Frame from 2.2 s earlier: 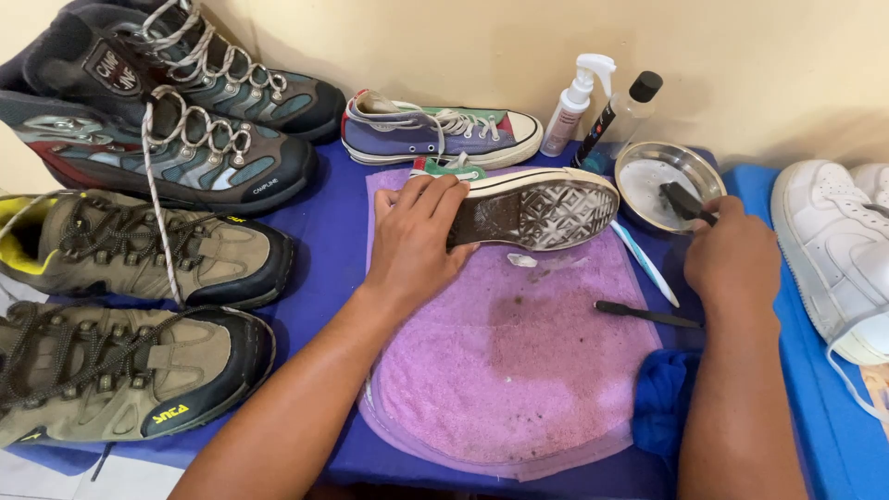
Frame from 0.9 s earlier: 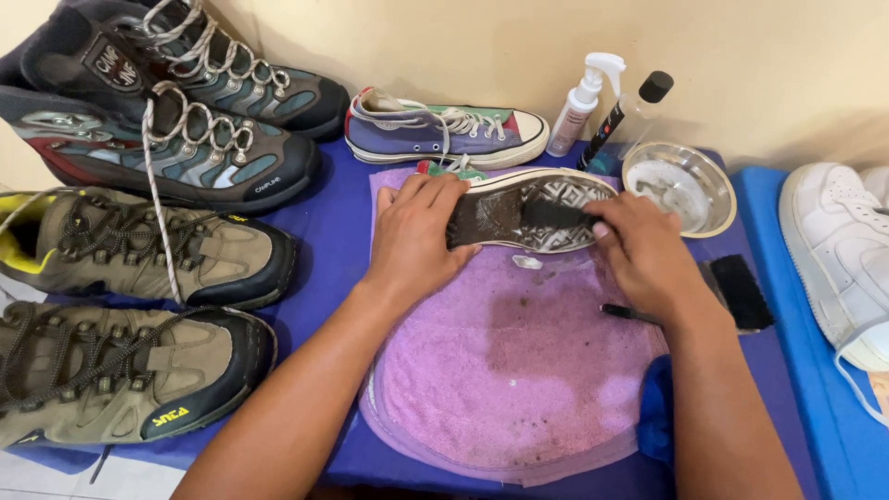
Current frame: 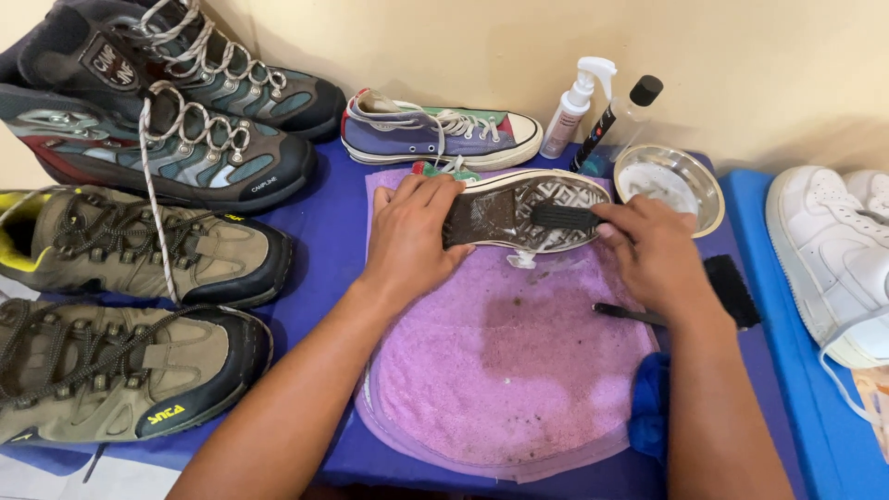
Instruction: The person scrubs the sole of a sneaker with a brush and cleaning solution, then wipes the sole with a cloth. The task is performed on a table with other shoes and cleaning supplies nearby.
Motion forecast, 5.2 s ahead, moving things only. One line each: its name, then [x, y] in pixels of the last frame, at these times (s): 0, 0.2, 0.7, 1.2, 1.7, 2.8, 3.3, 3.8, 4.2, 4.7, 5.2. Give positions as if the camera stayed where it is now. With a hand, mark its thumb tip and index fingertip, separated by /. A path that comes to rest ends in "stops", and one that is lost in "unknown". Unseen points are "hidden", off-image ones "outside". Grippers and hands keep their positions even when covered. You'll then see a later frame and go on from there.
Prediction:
black long-handled scrub brush: [583, 219] [581, 237] [586, 218] [706, 198] [684, 206] [536, 235] [537, 230] [557, 206] [537, 229] [561, 231] [575, 217]
left hand: [464, 252]/[464, 187] [464, 253]/[464, 188] [473, 250]/[463, 192] [471, 251]/[463, 190] [473, 253]/[462, 189] [469, 245]/[465, 185] [425, 192]/[454, 189] stops
right hand: [602, 226]/[589, 216] [602, 240]/[585, 233] [604, 232]/[594, 212] [713, 212]/[732, 210] [698, 219]/[712, 218] [559, 246]/[541, 227] [559, 242]/[543, 223] [570, 207]/[574, 198] [546, 226]/[546, 221] [569, 228]/[568, 224] [591, 215]/[587, 211]

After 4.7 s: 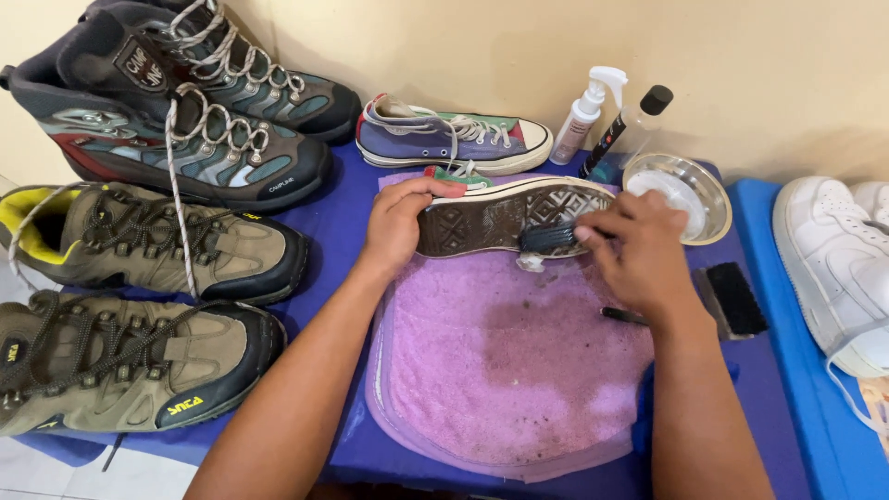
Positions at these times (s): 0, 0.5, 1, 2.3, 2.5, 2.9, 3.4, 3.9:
multicolored canvas sneaker with brown sole: [511, 215] [514, 216] [511, 215] [516, 218] [521, 217] [535, 202] [520, 204] [520, 207]
black long-handled scrub brush: [569, 236] [584, 223] [546, 246] [669, 197] [673, 195] [692, 190] [706, 212] [697, 220]
left hand: [431, 197]/[461, 191] [433, 193]/[463, 188] [433, 191]/[463, 190] [463, 192]/[460, 207] [472, 192]/[456, 206] [474, 186]/[463, 192] [466, 188]/[452, 200] [466, 190]/[456, 199]
right hand: [578, 234]/[577, 230] [599, 221]/[596, 218] [553, 243]/[552, 238] [683, 206]/[680, 226] [687, 202]/[670, 221] [709, 200]/[691, 220] [726, 217]/[747, 225] [707, 233]/[729, 228]

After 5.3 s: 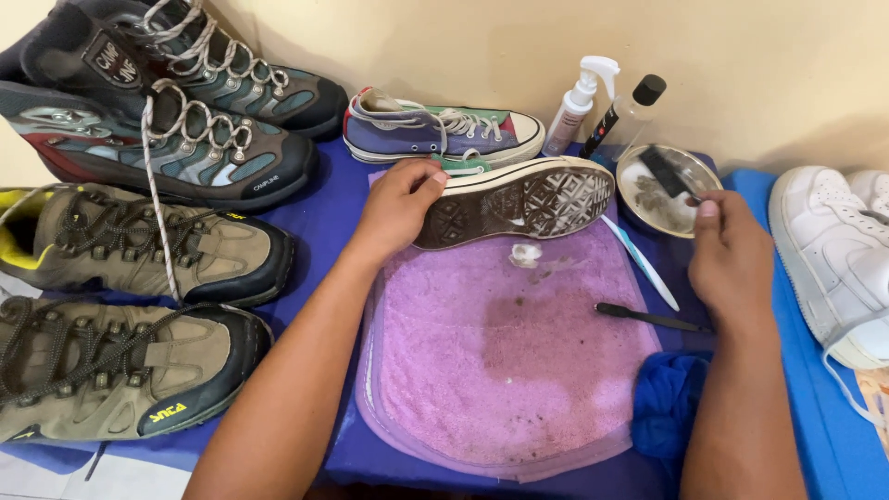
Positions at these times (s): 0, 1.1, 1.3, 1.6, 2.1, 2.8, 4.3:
black long-handled scrub brush: [678, 186] [553, 218] [563, 199] [542, 208] [543, 207] [702, 198] [517, 218]
right hand: [709, 205]/[695, 205] [568, 224]/[559, 215] [574, 210]/[573, 197] [554, 221]/[553, 208] [557, 220]/[554, 203] [716, 213]/[740, 206] [536, 229]/[531, 216]

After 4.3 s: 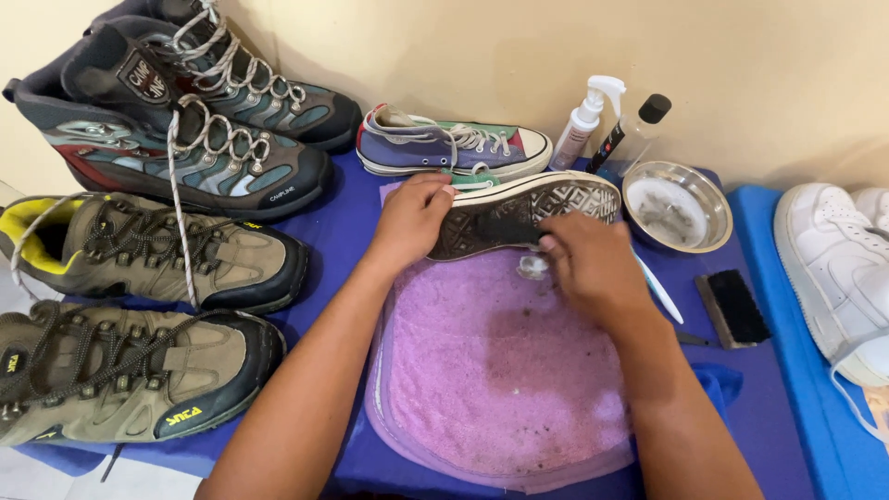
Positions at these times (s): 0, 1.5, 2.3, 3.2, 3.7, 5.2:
black long-handled scrub brush: [525, 231] [520, 212] [516, 215] [489, 232] stops
right hand: [543, 241]/[539, 229] [517, 209]/[550, 187] [511, 215]/[542, 191] [481, 238]/[505, 214] [478, 238]/[502, 216] [487, 234]/[511, 215]

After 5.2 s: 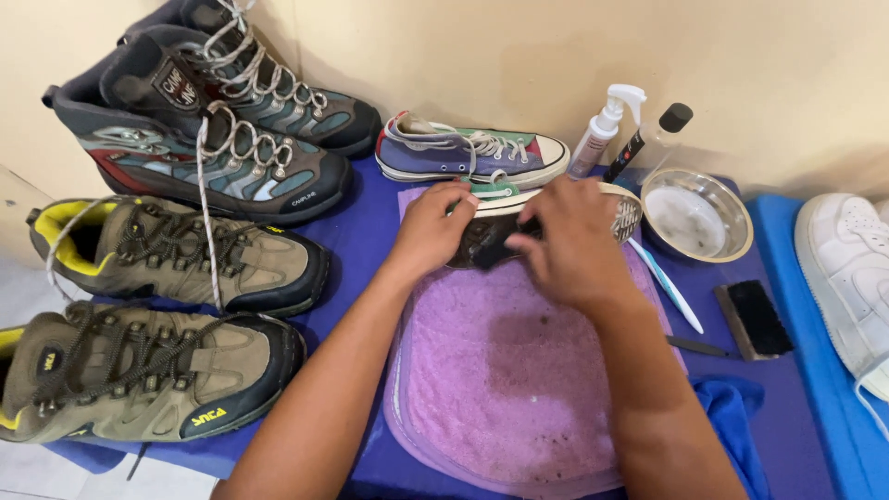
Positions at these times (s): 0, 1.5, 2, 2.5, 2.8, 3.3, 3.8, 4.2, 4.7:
black long-handled scrub brush: [511, 236] [523, 232] [515, 238] [539, 221] [533, 226] [540, 233] [548, 241] [570, 227] [546, 232]
right hand: [505, 241]/[530, 222] [514, 230]/[534, 215] [513, 237]/[534, 221] [534, 219]/[558, 205] [530, 226]/[549, 212] [536, 230]/[556, 218] [544, 240]/[563, 228] [570, 225]/[591, 214] [543, 227]/[562, 216]

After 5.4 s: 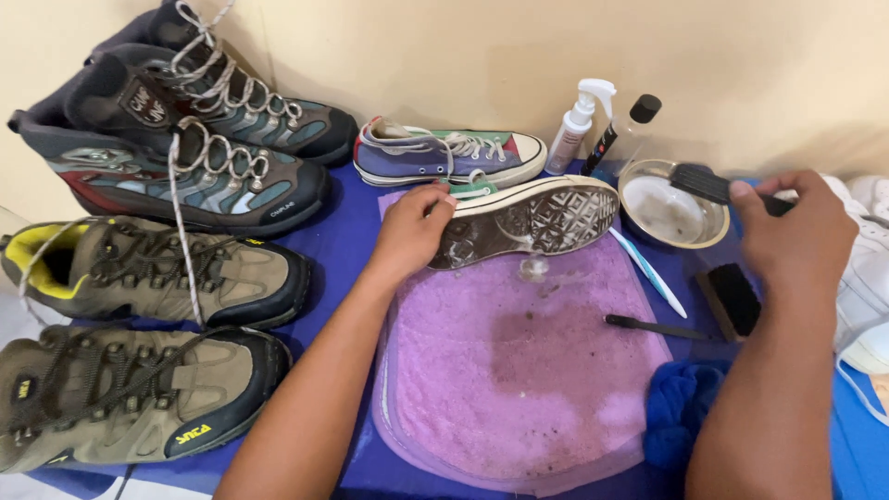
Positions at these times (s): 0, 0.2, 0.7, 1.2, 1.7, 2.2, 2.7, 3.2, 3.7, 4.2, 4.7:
black long-handled scrub brush: [722, 190] [696, 217] [683, 224] [685, 220] [709, 204] [697, 215] [550, 227] [510, 223] [505, 233] [497, 213] [487, 231]
right hand: [740, 185]/[759, 198] [720, 222]/[726, 222] [736, 225]/[727, 228] [734, 242]/[736, 223] [764, 221]/[761, 219] [749, 224]/[736, 227] [565, 218]/[576, 211] [519, 212]/[526, 207] [508, 221]/[514, 215] [499, 208]/[518, 194] [481, 224]/[499, 214]

